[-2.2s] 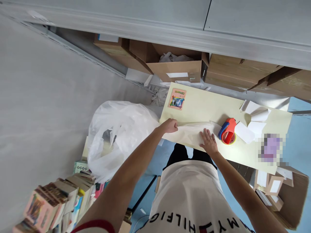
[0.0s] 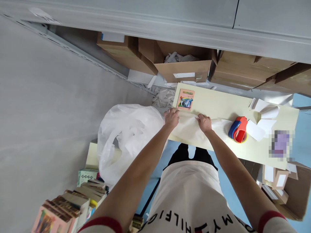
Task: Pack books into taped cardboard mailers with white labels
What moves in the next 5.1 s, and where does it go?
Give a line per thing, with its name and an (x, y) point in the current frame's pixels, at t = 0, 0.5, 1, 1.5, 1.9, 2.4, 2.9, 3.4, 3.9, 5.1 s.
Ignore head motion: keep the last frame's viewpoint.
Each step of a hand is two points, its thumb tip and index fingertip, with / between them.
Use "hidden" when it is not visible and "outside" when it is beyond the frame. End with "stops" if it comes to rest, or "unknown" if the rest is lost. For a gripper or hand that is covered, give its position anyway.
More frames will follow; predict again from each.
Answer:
small peach picture book: (186, 100) (186, 100) (186, 100) (186, 96) (203, 116) (216, 134) (216, 133) (219, 137) (219, 133) (217, 136)
white foam wrapping sheet: (194, 127) (197, 126) (193, 128) (193, 128) (193, 128) (193, 128) (193, 128) (198, 130) (206, 127) (208, 128)
left hand: (178, 117)/(179, 112) (184, 119)/(181, 107) (183, 118)/(177, 107) (180, 103)/(181, 99) (193, 122)/(195, 116) (208, 141)/(210, 131) (209, 143)/(212, 136) (220, 146)/(219, 136) (217, 136)/(217, 140) (213, 135)/(212, 139)
right hand: (196, 117)/(197, 118) (206, 139)/(212, 128) (195, 119)/(199, 110) (189, 102)/(190, 98) (206, 124)/(210, 121) (220, 140)/(221, 137) (217, 142)/(224, 135) (222, 142)/(223, 141) (208, 145)/(211, 138) (213, 140)/(217, 138)

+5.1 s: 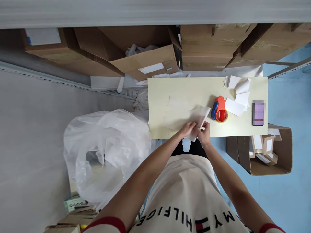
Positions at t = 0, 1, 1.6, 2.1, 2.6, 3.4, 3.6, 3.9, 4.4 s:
small peach picture book: (200, 122) (193, 119) (173, 119) (165, 108) (151, 89) (157, 94) stops
white foam wrapping sheet: (190, 117) (188, 118) (175, 118) (169, 108) (155, 89) (158, 92) stops
left hand: (196, 122)/(197, 126) (195, 130)/(192, 121) (168, 124)/(168, 121) (165, 122)/(163, 118) (153, 103)/(152, 100) (165, 163)/(166, 156) (158, 192)/(159, 180) outside outside
right hand: (196, 127)/(201, 123) (198, 128)/(200, 124) (180, 130)/(181, 123) (171, 124)/(174, 117) (159, 106)/(162, 98) (184, 149)/(182, 143) (173, 173)/(171, 164) (149, 232)/(149, 213) outside

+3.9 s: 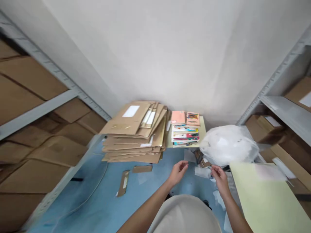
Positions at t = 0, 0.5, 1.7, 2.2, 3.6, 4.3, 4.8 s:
cardboard mailer box with white label: (127, 118) (127, 118) (125, 132) (115, 139) (179, 173) (287, 212) (290, 209)
left hand: (189, 166)/(188, 164) (128, 159)/(130, 159) (95, 142)/(97, 145) (55, 156)/(54, 157) (156, 154)/(158, 152) (264, 178)/(258, 174) (277, 176)/(278, 174)
right hand: (211, 170)/(211, 167) (148, 153)/(152, 152) (128, 133)/(130, 135) (126, 147)/(136, 135) (212, 191)/(216, 190) outside outside

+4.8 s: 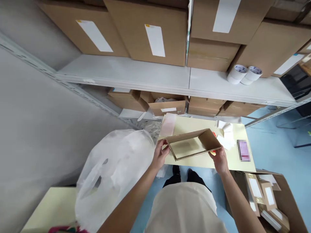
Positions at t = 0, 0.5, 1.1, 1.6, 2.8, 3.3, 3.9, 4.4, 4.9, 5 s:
orange and blue tape dispenser: (214, 144) (214, 144) (214, 144) (214, 144) (214, 144) (216, 142) (216, 135) (204, 141) stops
left hand: (169, 146)/(169, 140) (175, 143)/(173, 133) (177, 150)/(176, 139) (174, 145)/(168, 133) (182, 150)/(182, 140) (189, 148)/(188, 138) (196, 155)/(197, 143) (194, 146)/(196, 140) (190, 139)/(192, 143) (186, 140)/(188, 144)

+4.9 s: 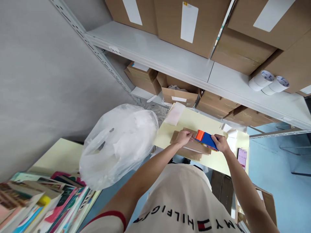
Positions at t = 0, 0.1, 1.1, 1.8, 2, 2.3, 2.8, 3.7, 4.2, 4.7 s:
cardboard mailer box with white label: (192, 145) (192, 145) (191, 145) (194, 142) (190, 141) (187, 138) (188, 138) (186, 140) (191, 142) (192, 138)
orange and blue tape dispenser: (206, 139) (205, 139) (203, 141) (221, 142) (220, 141) (218, 139) (220, 142) (222, 151) (220, 157) (220, 157)
left hand: (193, 134)/(194, 138) (188, 133)/(189, 137) (181, 140)/(180, 131) (184, 148)/(189, 130) (180, 146)/(184, 128) (198, 152)/(199, 132) (203, 151)/(205, 140) (175, 137)/(169, 128) (177, 127)/(179, 125) (180, 132)/(179, 127)
right hand: (210, 135)/(215, 143) (210, 135)/(216, 143) (208, 138)/(212, 146) (219, 140)/(225, 148) (220, 140)/(225, 147) (216, 138)/(219, 144) (216, 141)/(220, 146) (213, 158)/(217, 151) (211, 137)/(208, 136) (208, 148)/(209, 142)

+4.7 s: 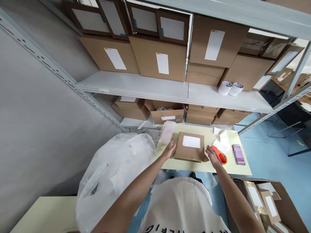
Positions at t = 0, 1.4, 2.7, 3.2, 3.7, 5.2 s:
small peach picture book: (168, 132) (168, 132) (170, 131) (165, 132) (174, 123) hidden
white foam wrapping sheet: (168, 132) (168, 132) (170, 131) (165, 132) (174, 123) (187, 139)
cardboard mailer box with white label: (190, 147) (191, 148) (197, 144) (194, 144) (192, 139) (188, 138)
left hand: (177, 144)/(175, 141) (181, 159)/(179, 142) (169, 138)/(164, 136) (161, 140)/(161, 137) (165, 130)/(166, 126) (179, 153)/(179, 144)
right hand: (207, 151)/(206, 147) (197, 159)/(203, 147) (182, 154)/(180, 147) (180, 156)/(176, 148) (187, 147)/(184, 140) unknown

